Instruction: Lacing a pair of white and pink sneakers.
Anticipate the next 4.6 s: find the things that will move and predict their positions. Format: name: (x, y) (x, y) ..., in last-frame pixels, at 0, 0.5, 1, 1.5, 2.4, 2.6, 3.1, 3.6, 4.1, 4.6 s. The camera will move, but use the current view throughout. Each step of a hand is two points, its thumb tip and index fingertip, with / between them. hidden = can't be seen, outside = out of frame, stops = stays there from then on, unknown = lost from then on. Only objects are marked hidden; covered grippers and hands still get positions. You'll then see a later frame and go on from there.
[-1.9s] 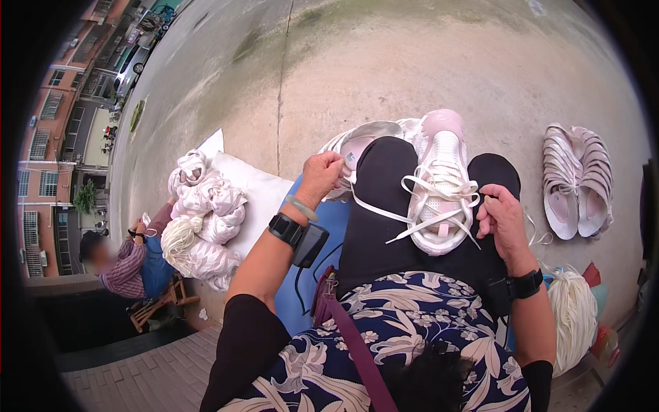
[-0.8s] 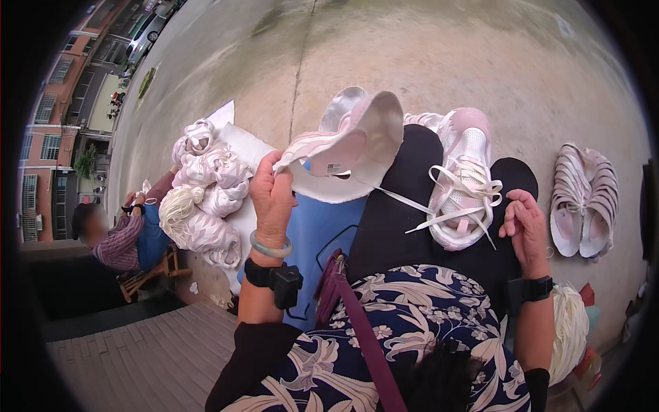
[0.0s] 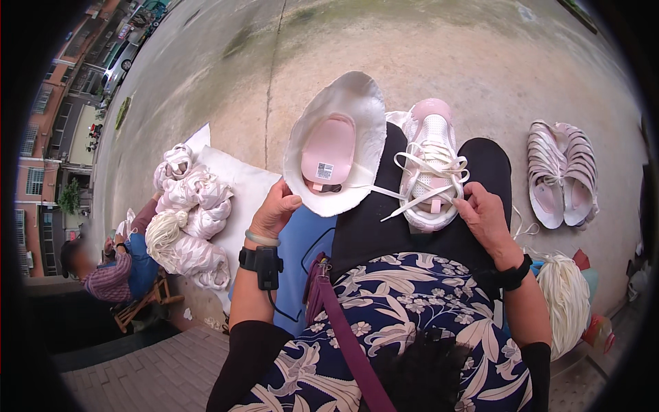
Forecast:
white and pink sneaker upper: (334, 146) (394, 162) (429, 169) (432, 162) (416, 161) (414, 162) (402, 174) (426, 167) stops
laced white and pink sneaker upper: (431, 168) (436, 183) hidden hidden (453, 133) (453, 133) (453, 133) hidden hidden hidden
white tie strap: (386, 192) (386, 192) (386, 192) (386, 192) (386, 192) (386, 192) (386, 192) (386, 192) (369, 191) (356, 184)
left hand: (299, 200)/(308, 175) (374, 214)/(371, 185) (428, 236)/(434, 216) (436, 236)/(443, 217) (406, 99)/(406, 99) (414, 99)/(411, 104) (403, 117)/(399, 125) (400, 97)/(394, 110) (338, 202)/(347, 179) (334, 177)/(332, 179)
right hand: (458, 200)/(464, 198) (460, 191)/(466, 189) (461, 182)/(462, 181) (451, 218)/(467, 185) (420, 215)/(435, 166) (417, 215)/(431, 166) (426, 240)/(430, 194) (447, 236)/(459, 183) (461, 218)/(473, 174) (463, 206)/(469, 173)

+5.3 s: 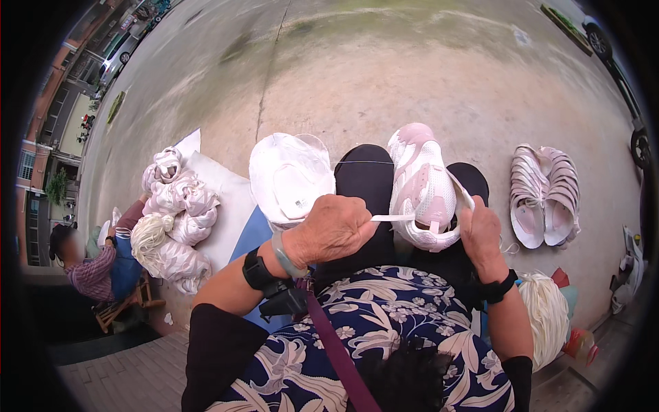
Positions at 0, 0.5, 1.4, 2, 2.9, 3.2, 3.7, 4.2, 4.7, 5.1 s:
white tie strap: (392, 217) (409, 199) (411, 191) (420, 197) hidden hidden hidden hidden hidden hidden
left hand: (370, 222)/(352, 229) (399, 197)/(384, 203) (402, 199)/(386, 203) (396, 208)/(382, 211) (380, 212)/(384, 208) (380, 209)/(383, 207) (380, 207)/(379, 204) (377, 209)/(376, 205) (377, 204)/(376, 198) (452, 181)/(467, 181)
right hand: (464, 209)/(469, 209) (449, 182)/(455, 188) (446, 198)/(450, 200) (433, 215)/(439, 214) (530, 300)/(533, 299) (530, 300)/(532, 299) (528, 299)/(528, 297) (526, 296)/(527, 295) (525, 298)/(529, 296) (436, 219)/(439, 216)

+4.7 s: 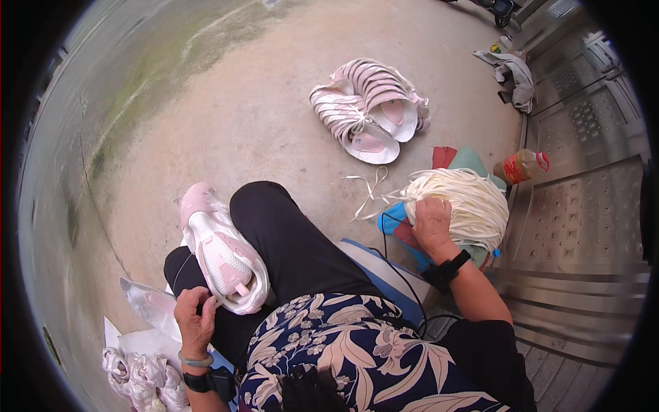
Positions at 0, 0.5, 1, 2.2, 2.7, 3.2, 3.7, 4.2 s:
flat white shoelace: hidden (353, 232) (268, 273) (230, 252) (224, 251) (215, 239) stops
left hand: (211, 299)/(205, 297) (179, 293)/(219, 242) (231, 309)/(242, 306) (215, 283)/(219, 283) (224, 258)/(220, 257) (212, 246)/(206, 246) stops
right hand: (417, 216)/(418, 211) (231, 292)/(233, 286) (287, 251)/(298, 252) (253, 224)/(258, 225) (228, 250)/(226, 245) (226, 234)/(227, 233) stops

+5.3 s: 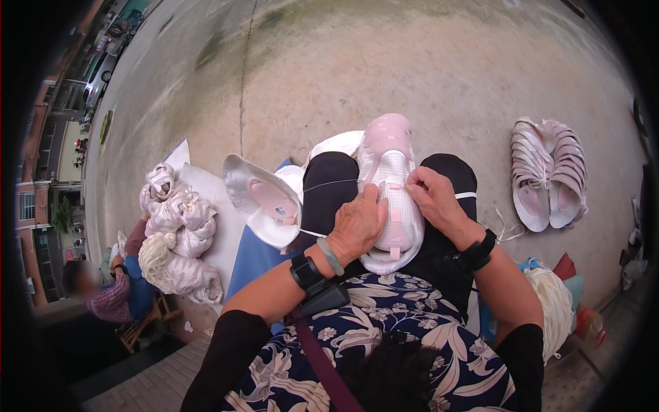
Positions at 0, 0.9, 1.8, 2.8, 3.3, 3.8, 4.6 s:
flat white shoelace: (394, 186) (394, 185) (373, 181) (390, 194) (399, 172) (390, 204) (402, 180)
left hand: (384, 202)/(374, 195) (387, 186)/(388, 180) (248, 196)/(244, 194) (125, 121)/(125, 115) (55, 120)/(55, 110) (83, 131)/(85, 135) (388, 209)/(392, 203)
right hand: (409, 187)/(411, 185) (401, 186)/(401, 184) (420, 191)/(420, 186) (620, 207)/(621, 201) unknown

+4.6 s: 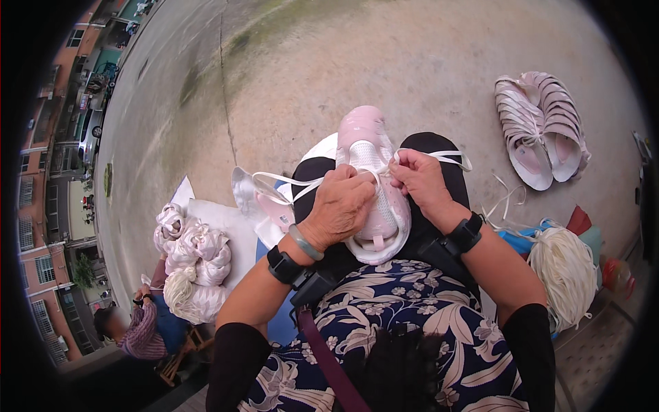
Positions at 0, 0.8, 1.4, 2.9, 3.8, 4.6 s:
flat white shoelace: (377, 170) (361, 177) (359, 179) (361, 167) (355, 170) (353, 170)
left hand: (368, 201)/(369, 195) (319, 178)/(320, 177) (342, 174)/(344, 181) (362, 190)/(354, 166) (349, 192)/(346, 190) (350, 186)/(352, 180)
right hand: (390, 165)/(390, 168) (386, 176)/(386, 171) (372, 206)/(367, 189) (376, 184)/(368, 174) (366, 189)/(365, 177) (363, 188)/(367, 186)

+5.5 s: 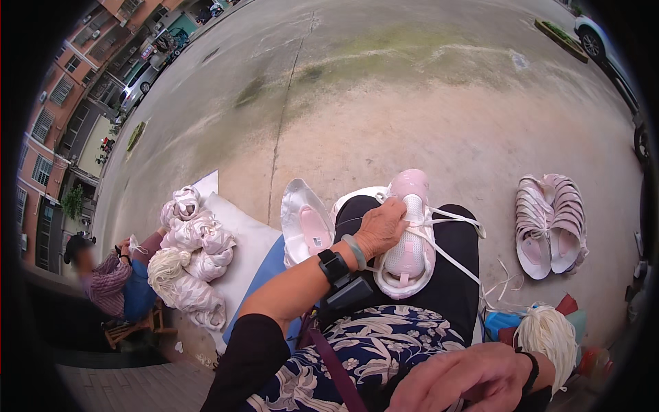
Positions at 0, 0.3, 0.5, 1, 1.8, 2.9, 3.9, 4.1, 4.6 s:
flat white shoelace: (420, 227) (423, 224) (429, 224) (413, 223) (407, 224) (422, 216) (432, 220) stops
left hand: (405, 223)/(402, 214) (405, 225)/(407, 217) (408, 225)/(413, 217) (393, 220)/(396, 206) (388, 193)/(392, 193) (408, 228)/(410, 213) (425, 232)/(421, 229) stops

